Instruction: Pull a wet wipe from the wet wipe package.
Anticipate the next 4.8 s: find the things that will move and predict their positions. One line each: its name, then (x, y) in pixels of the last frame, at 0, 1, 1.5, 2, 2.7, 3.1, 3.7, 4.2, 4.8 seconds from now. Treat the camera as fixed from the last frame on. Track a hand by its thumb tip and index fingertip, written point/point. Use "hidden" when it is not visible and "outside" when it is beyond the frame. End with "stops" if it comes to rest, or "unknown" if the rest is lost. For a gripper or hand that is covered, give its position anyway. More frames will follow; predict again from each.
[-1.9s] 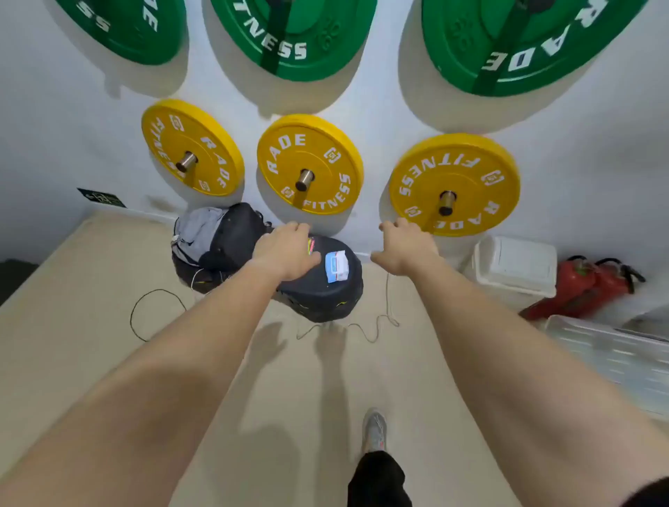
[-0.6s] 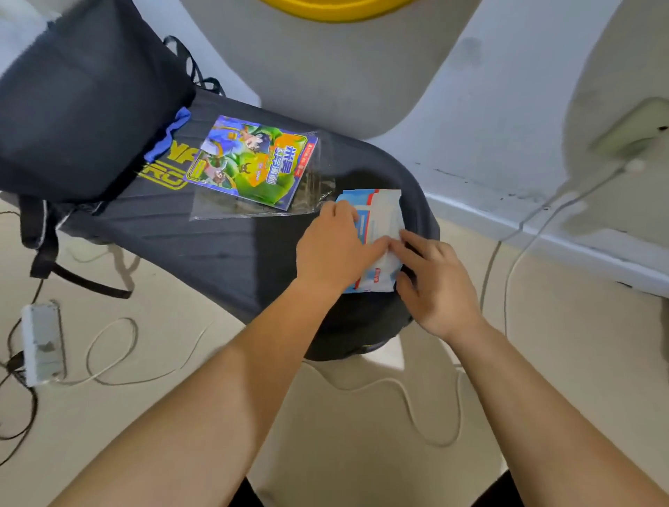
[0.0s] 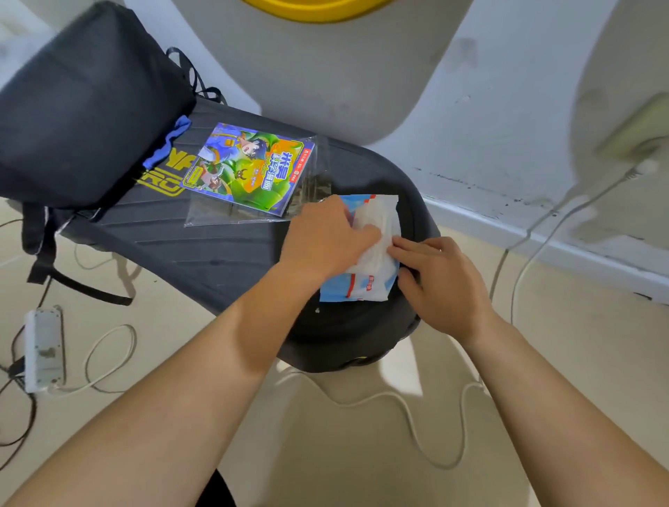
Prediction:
blue and white wet wipe package: (362, 249) (360, 249) (351, 251) (353, 251) (373, 244) (369, 249) (375, 235) (372, 232) (380, 235)
white wet wipe: hidden hidden hidden (372, 243) (389, 227) (387, 235) (385, 238) (397, 230) (459, 205)
left hand: (372, 222)/(346, 217) (353, 253)/(354, 251) (345, 284)/(351, 282) (342, 277)/(345, 279) (361, 261)/(352, 260) (380, 265)/(358, 218) (377, 246)/(367, 211) (378, 248)/(368, 213) (384, 249)/(371, 217)
right hand: (401, 264)/(390, 248) (371, 257)/(381, 222) (355, 239)/(357, 236) (382, 231)/(377, 237) (397, 213)/(392, 219) (398, 222)/(391, 233) (387, 241)/(386, 228) (428, 190)/(420, 193) (541, 137)/(528, 139)

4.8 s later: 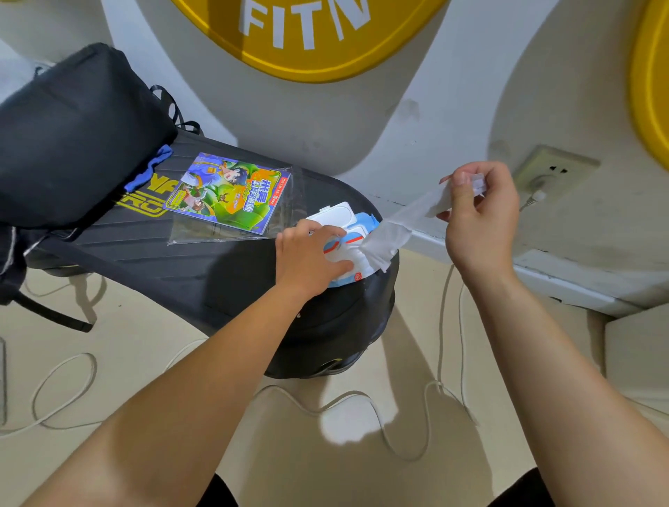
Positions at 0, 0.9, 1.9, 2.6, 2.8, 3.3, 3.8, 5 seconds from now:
blue and white wet wipe package: (351, 248) (350, 262) (340, 248) (362, 250) stops
white wet wipe: (413, 217) (385, 232) (374, 242) (399, 249) (393, 246) (378, 229) (362, 222) (385, 228)
left hand: (355, 259)/(343, 233) (372, 225)/(374, 211) (325, 235)/(302, 192) (390, 251)/(388, 234) (385, 242)/(380, 226) (325, 216)/(333, 213) (290, 204)/(294, 205) (305, 208)/(304, 190)
right hand: (463, 170)/(455, 171) (373, 242)/(370, 210) (370, 267)/(358, 236) (391, 245)/(405, 236) (402, 233)/(399, 231) (418, 234)/(423, 230) (436, 221)/(441, 222) (471, 224)/(476, 225)

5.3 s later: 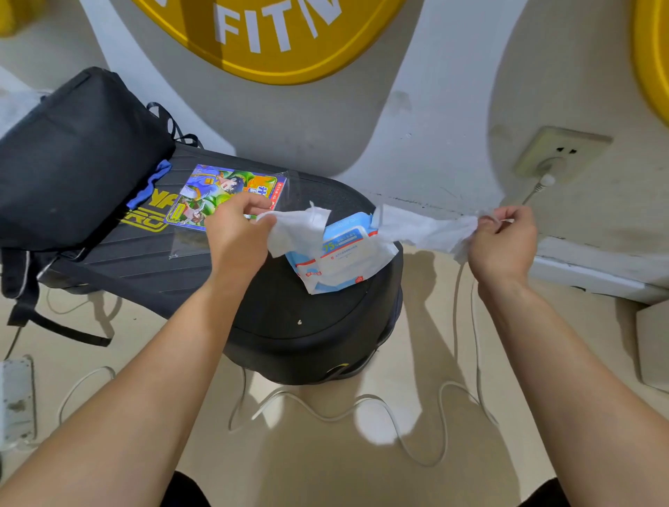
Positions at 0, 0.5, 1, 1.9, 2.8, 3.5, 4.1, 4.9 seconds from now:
blue and white wet wipe package: (341, 256) (341, 256) (356, 245) (342, 255) (343, 255) (319, 255) (324, 252) (324, 249)
white wet wipe: (418, 230) (367, 226) (401, 235) (382, 234) (385, 237) (377, 292) (377, 294) (370, 282)
left hand: (270, 217)/(272, 206) (345, 206)/(346, 199) (358, 264)/(345, 233) (350, 243)/(356, 231) (350, 237)/(351, 237) (338, 267)/(313, 262) (349, 267)/(323, 240) (341, 265)/(321, 228)
right hand: (493, 221)/(491, 217) (380, 231)/(373, 189) (410, 234)/(411, 237) (403, 222)/(388, 210) (405, 223)/(386, 214) (356, 251)/(335, 245) (354, 254)/(333, 246) (356, 238)/(352, 225)

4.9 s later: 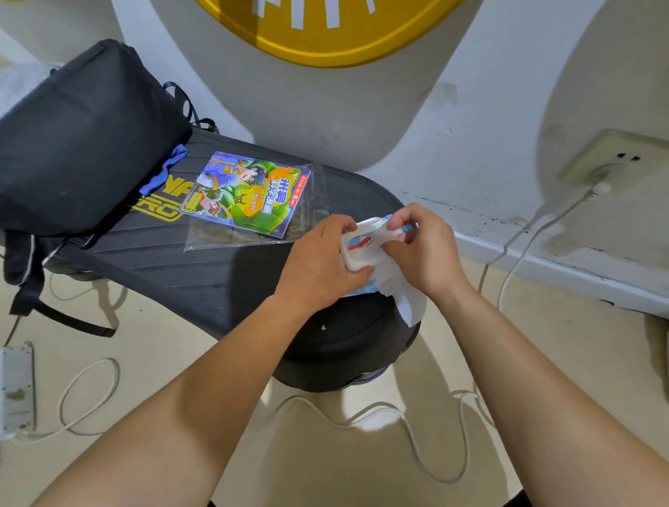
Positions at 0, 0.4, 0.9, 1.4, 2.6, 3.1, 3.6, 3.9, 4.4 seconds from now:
white wet wipe: (403, 290) (408, 306) (414, 276) (414, 314) (419, 322) (420, 311) (424, 312) (423, 298) (423, 274)
left hand: (373, 269)/(353, 228) (367, 269)/(347, 229) (353, 267)/(359, 244) (363, 257)/(350, 227) (336, 248)/(342, 243) (346, 252)/(348, 228) (364, 271)/(365, 247) (340, 242)/(334, 211) (360, 274)/(367, 258)
right hand: (390, 240)/(387, 227) (386, 262)/(359, 242) (415, 232)/(393, 218) (393, 274)/(358, 254) (378, 279)/(353, 243) (394, 263)/(360, 237) (406, 268)/(365, 238) (393, 282)/(369, 247) (440, 270)/(407, 242)

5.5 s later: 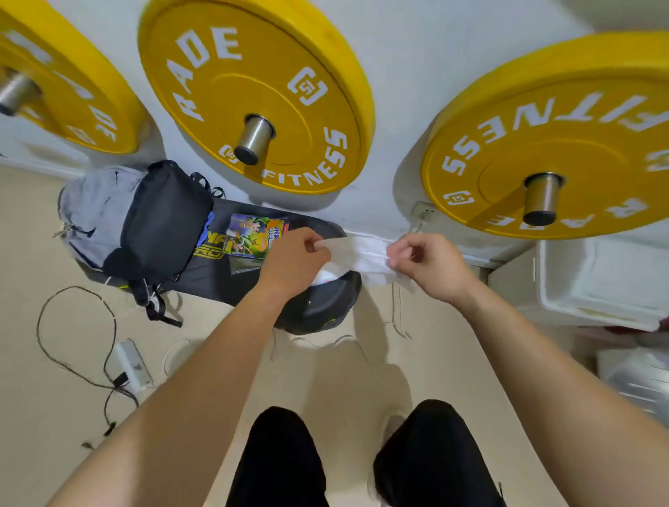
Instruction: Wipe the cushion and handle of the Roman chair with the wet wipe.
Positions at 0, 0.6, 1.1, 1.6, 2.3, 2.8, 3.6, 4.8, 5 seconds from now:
white wet wipe: (359, 257) (424, 280) outside outside hidden hidden hidden hidden outside
left hand: (324, 248)/(325, 250) (317, 233)/(296, 222) outside outside outside unknown
right hand: (392, 265)/(393, 263) (544, 249)/(552, 141) outside outside unknown

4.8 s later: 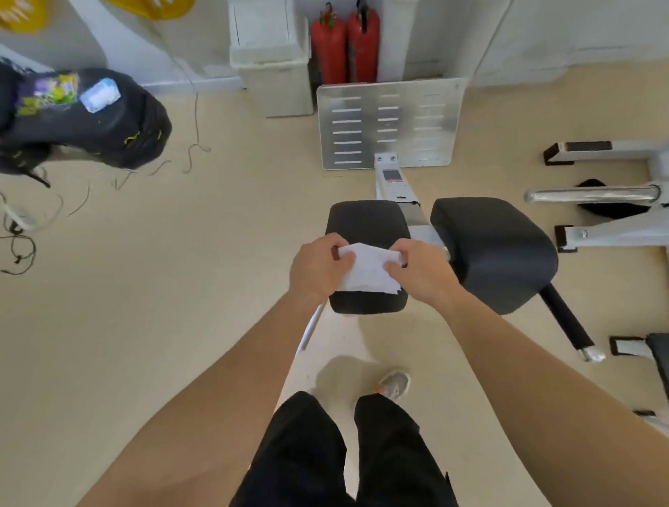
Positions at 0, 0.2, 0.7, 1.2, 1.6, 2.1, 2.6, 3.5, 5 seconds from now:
white wet wipe: (369, 269) (367, 252) (364, 246) (360, 229) (350, 225) (353, 228) (374, 212) (381, 211) (385, 218)
left hand: (350, 251)/(349, 252) (348, 239)/(344, 230) (350, 255)/(352, 240) (347, 229)/(351, 218) (337, 228)/(343, 218) (335, 236)/(346, 222) (360, 215)/(370, 204) (364, 219)/(376, 209) (372, 216)/(388, 213)
right hand: (390, 259)/(388, 257) (381, 245)/(386, 232) (377, 264)/(378, 240) (372, 238)/(368, 223) (363, 231)/(356, 218) (364, 231)/(357, 219) (386, 216)/(378, 209) (395, 219)/(386, 208) (392, 214)/(382, 213)

